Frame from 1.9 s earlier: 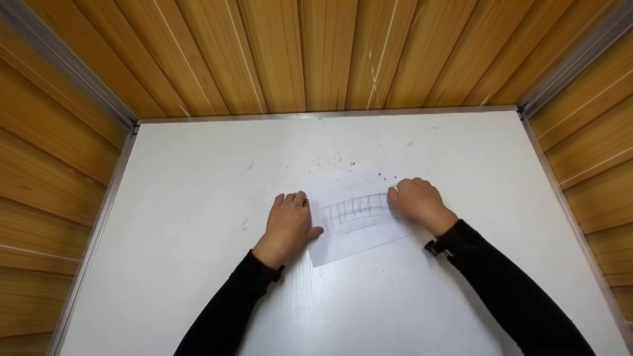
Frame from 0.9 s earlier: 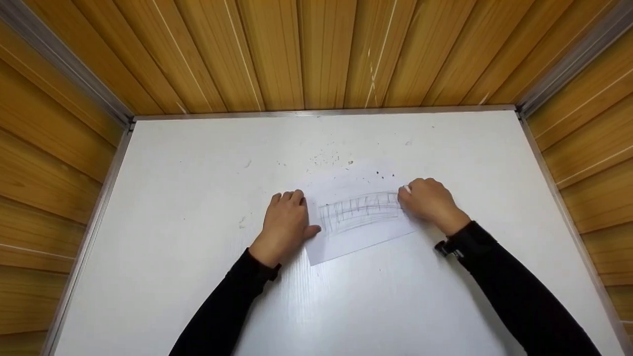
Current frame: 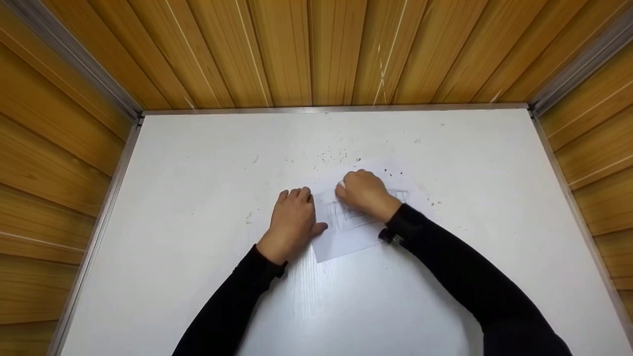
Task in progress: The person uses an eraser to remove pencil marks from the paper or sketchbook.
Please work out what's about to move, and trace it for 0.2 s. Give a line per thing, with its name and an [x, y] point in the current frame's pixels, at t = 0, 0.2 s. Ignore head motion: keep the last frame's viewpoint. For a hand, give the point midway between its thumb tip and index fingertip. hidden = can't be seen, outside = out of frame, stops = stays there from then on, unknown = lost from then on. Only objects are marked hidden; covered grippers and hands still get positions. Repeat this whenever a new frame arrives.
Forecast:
small white eraser: [342, 184] [383, 179]
right hand: [352, 194] [388, 190]

